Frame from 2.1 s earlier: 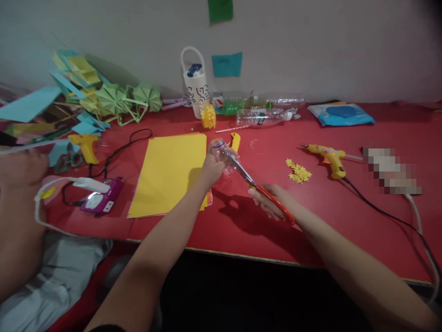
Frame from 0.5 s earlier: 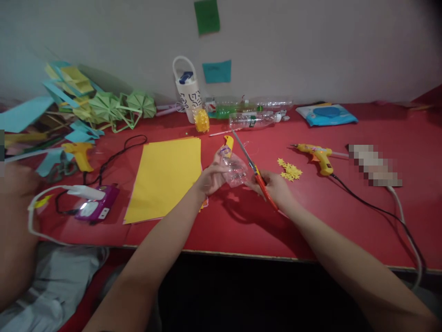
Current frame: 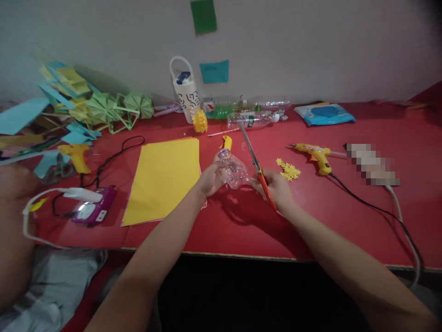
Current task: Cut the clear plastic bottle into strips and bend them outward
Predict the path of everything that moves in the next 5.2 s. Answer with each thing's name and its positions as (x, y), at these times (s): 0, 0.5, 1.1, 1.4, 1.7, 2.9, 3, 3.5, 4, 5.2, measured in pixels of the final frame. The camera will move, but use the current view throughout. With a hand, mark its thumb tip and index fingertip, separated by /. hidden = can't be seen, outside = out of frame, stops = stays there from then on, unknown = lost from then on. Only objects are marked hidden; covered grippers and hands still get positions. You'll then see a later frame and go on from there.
clear plastic bottle top: (233, 171) (215, 160) (202, 155) (203, 155) (203, 156) (203, 155) (204, 154) (203, 155) (207, 156) (211, 157)
red and yellow handled scissors: (259, 170) (253, 176) (244, 190) stops
left hand: (228, 164)/(229, 152) (221, 155)/(215, 153) (207, 148)/(200, 149) (208, 149)/(201, 151) (208, 148)/(200, 150) (215, 145)/(201, 148) (214, 145)/(200, 147) (213, 145)/(200, 148) (218, 150)/(203, 148) (220, 155)/(206, 147)
right hand: (244, 178)/(259, 185) (240, 187)/(254, 194) (236, 203)/(252, 209) (235, 202)/(252, 208) (235, 201)/(251, 207) (234, 198)/(249, 208) (234, 197)/(249, 207) (232, 200)/(248, 206) (233, 196)/(248, 207) (232, 196)/(249, 205)

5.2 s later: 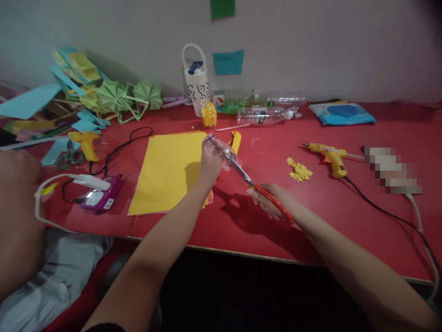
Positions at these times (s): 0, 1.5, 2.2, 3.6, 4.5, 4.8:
left hand: (230, 150)/(216, 140) (235, 149)/(219, 140) (237, 150)/(224, 144) (240, 154)/(225, 144) (235, 154)/(223, 145) (225, 147)/(214, 144)
right hand: (240, 193)/(257, 203) (240, 188)/(257, 202) (240, 189)/(259, 201) (240, 189)/(259, 201) (248, 185)/(253, 205) (249, 183)/(257, 199)

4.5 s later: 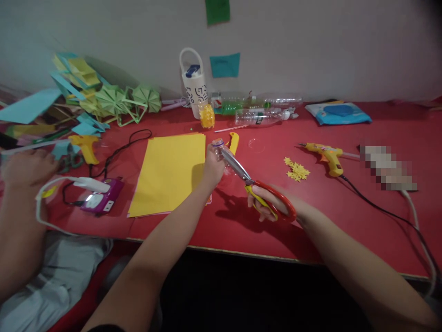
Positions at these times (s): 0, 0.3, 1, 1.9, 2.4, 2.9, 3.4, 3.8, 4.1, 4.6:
clear plastic bottle top: (223, 155) (215, 153) (239, 165) (228, 161) (205, 151) stops
red and yellow handled scissors: (251, 183) (252, 178) (267, 168) (261, 176) (253, 183) (253, 186) stops
left hand: (233, 154)/(221, 146) (223, 148)/(212, 146) (240, 170)/(236, 153) (237, 156)/(228, 151) (207, 143)/(203, 144) (208, 141)/(204, 144) (213, 144)/(207, 146) (213, 143)/(206, 146) (213, 142)/(203, 143) (213, 142)/(202, 141)
right hand: (246, 185)/(251, 205) (247, 183)/(255, 199) (251, 177)/(262, 179) (246, 182)/(260, 187) (243, 194)/(257, 201) (241, 199)/(258, 205) (240, 197)/(256, 204) (242, 195)/(254, 205) (241, 194)/(255, 204) (237, 194)/(256, 205)

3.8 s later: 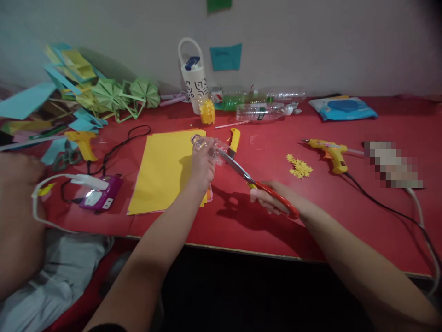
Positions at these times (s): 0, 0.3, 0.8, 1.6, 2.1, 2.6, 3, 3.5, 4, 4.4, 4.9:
clear plastic bottle top: (209, 148) (208, 148) (208, 146) (209, 146) (213, 148) (213, 148) (216, 148) (217, 149) (220, 149) stops
left hand: (213, 139)/(206, 142) (213, 139)/(203, 140) (213, 138)/(202, 138) (215, 139)/(202, 136) (222, 140)/(208, 137) (221, 141)/(208, 136) (227, 140)/(213, 138) (227, 143)/(213, 138) (232, 145)/(217, 139) (229, 144)/(216, 138) (234, 147)/(216, 138)

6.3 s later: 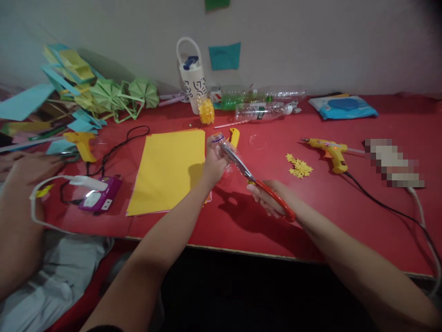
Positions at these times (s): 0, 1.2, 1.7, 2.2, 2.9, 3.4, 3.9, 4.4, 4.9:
clear plastic bottle top: (222, 150) (231, 157) (241, 164) (241, 169) (220, 148) (211, 147) stops
red and yellow handled scissors: (253, 179) (265, 166) (268, 166) (264, 175) (261, 169) (263, 182) stops
left hand: (237, 148)/(222, 141) (224, 145)/(229, 142) (241, 164)/(238, 152) (250, 168)/(242, 158) (223, 142)/(219, 140) (213, 140)/(206, 141) (215, 140)/(209, 142) (220, 141)/(214, 144) (221, 139)/(211, 144)
right hand: (238, 186)/(258, 200) (249, 173)/(260, 177) (255, 174)/(264, 177) (251, 179)/(262, 184) (249, 182)/(260, 188) (257, 192)/(267, 203) stops

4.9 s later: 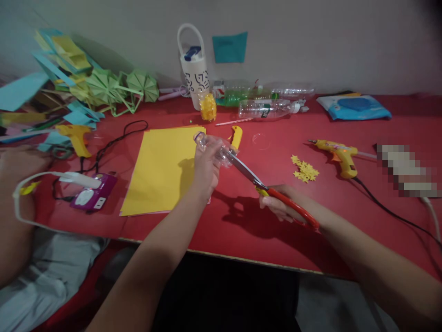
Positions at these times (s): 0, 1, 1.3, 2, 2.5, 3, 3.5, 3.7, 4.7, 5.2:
clear plastic bottle top: (213, 148) (213, 146) (216, 147) (218, 148) (220, 148) (220, 148) (221, 148) (220, 148) (223, 149) (226, 150)
left hand: (223, 138)/(212, 142) (224, 138)/(210, 136) (230, 143)/(215, 138) (230, 145)/(215, 138) (232, 146)/(217, 139) (234, 146)/(217, 139) (235, 146)/(217, 138) (233, 147)/(217, 138) (236, 151)/(221, 137) (243, 153)/(225, 141)
right hand: (257, 199)/(267, 208) (250, 196)/(268, 209) (254, 194)/(267, 210) (252, 194)/(266, 209) (247, 196)/(267, 208) (252, 196)/(266, 210) (246, 198)/(268, 207) (246, 198)/(269, 208) (247, 197)/(268, 208) (248, 191)/(267, 207)

